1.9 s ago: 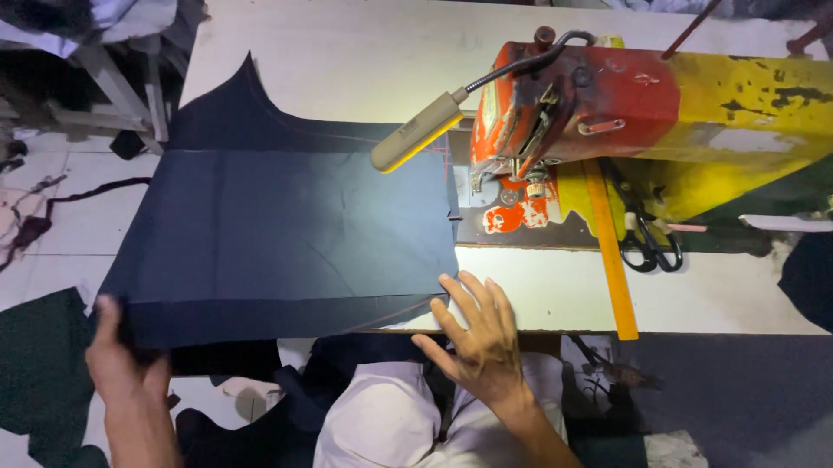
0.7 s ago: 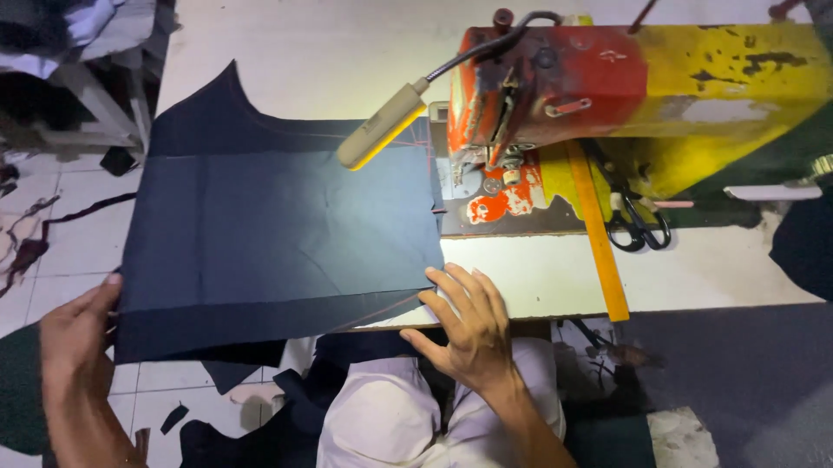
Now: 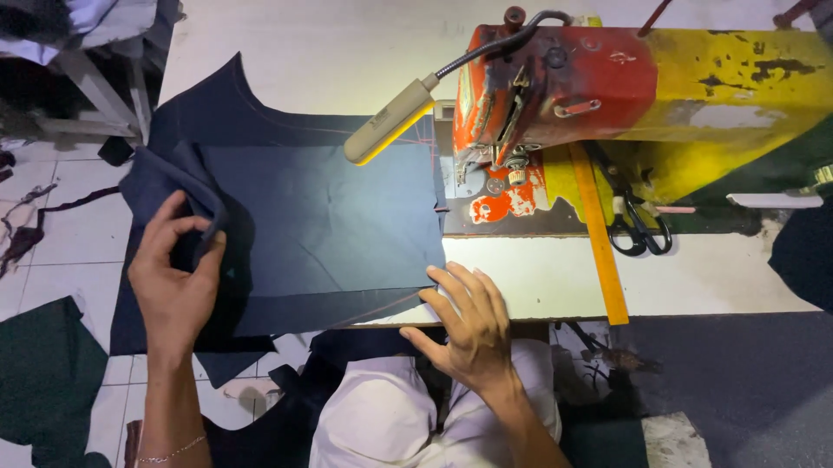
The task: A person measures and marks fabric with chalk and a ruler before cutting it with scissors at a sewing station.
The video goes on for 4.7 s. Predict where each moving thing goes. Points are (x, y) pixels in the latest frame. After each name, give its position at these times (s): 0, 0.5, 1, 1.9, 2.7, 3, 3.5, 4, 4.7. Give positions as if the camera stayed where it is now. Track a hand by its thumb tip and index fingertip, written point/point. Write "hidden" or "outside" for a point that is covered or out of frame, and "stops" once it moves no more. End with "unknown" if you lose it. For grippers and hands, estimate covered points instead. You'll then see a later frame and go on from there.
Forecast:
rectangular navy fabric piece: (297, 221) (300, 217) (284, 221) hidden (332, 224) (295, 232) (293, 219) (289, 228) (291, 216)
left hand: (215, 238)/(212, 225) (206, 235)/(197, 228) (176, 261)/(57, 235) (71, 202)/(85, 180) (222, 171)/(216, 163) (159, 200)/(138, 195) (192, 222)/(164, 184) (257, 242)/(229, 193) (379, 263)/(366, 199)
right hand: (400, 325)/(423, 295) (399, 322)/(422, 294) (393, 292)/(413, 276) (394, 292)/(428, 253) (400, 299)/(409, 263) (405, 301)/(409, 267) (411, 305)/(412, 257) (410, 303)/(416, 254) (407, 305)/(419, 283)

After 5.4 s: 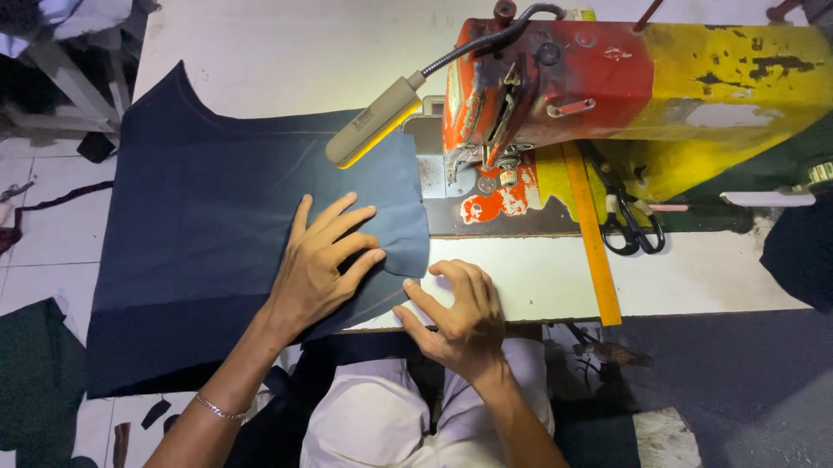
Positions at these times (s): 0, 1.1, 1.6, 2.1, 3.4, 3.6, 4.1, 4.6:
large navy trouser fabric panel: (247, 237) (247, 237) (242, 222) (227, 228) (190, 414) (259, 354) (280, 263) (292, 245)
rectangular navy fabric piece: (267, 218) (260, 221) (254, 211) (240, 220) hidden hidden (367, 209) hidden
left hand: (384, 252)/(373, 253) (47, 358)/(183, 381) (50, 256)/(34, 267) (59, 287)/(42, 299) unknown
right hand: (402, 305)/(411, 285) (401, 302)/(406, 284) (370, 326)/(395, 295) (377, 322)/(395, 287) (459, 382)/(470, 386) (497, 282)/(469, 263) (471, 240)/(479, 179) (471, 227)/(453, 204)

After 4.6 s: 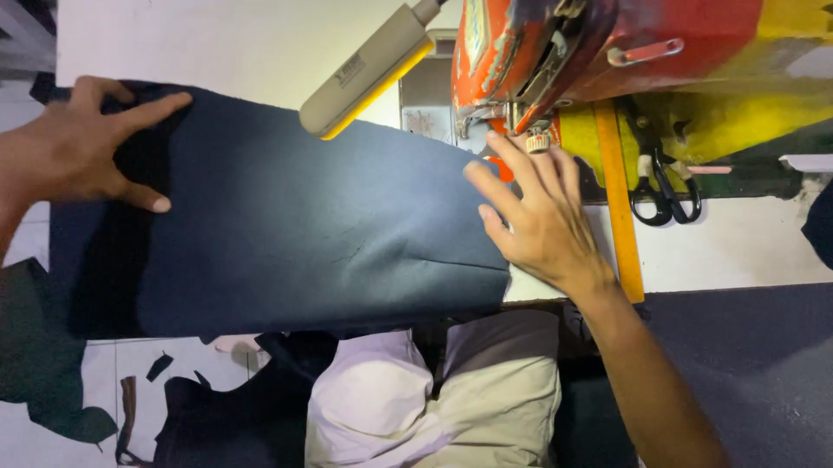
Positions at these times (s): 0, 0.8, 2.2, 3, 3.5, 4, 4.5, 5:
large navy trouser fabric panel: (273, 221) (272, 202) (278, 205) (265, 205) stops
orange ruler: (618, 198) (618, 198) (618, 198) (618, 198) (618, 198) (618, 198) (614, 199) (562, 250)
left hand: (165, 208)/(175, 93) (150, 184)/(137, 53) (462, 196)/(463, 110) (458, 195)/(446, 99) (438, 186)/(423, 91) (423, 207)/(427, 188) (427, 215)/(436, 193) (434, 215)/(434, 206)
right hand: (485, 203)/(465, 176) (485, 175)/(484, 135) (465, 334)/(481, 300) (496, 318)/(503, 295) (477, 133)/(485, 132) (461, 254)/(472, 224) (620, 263)/(650, 257) (556, 332)/(548, 306)

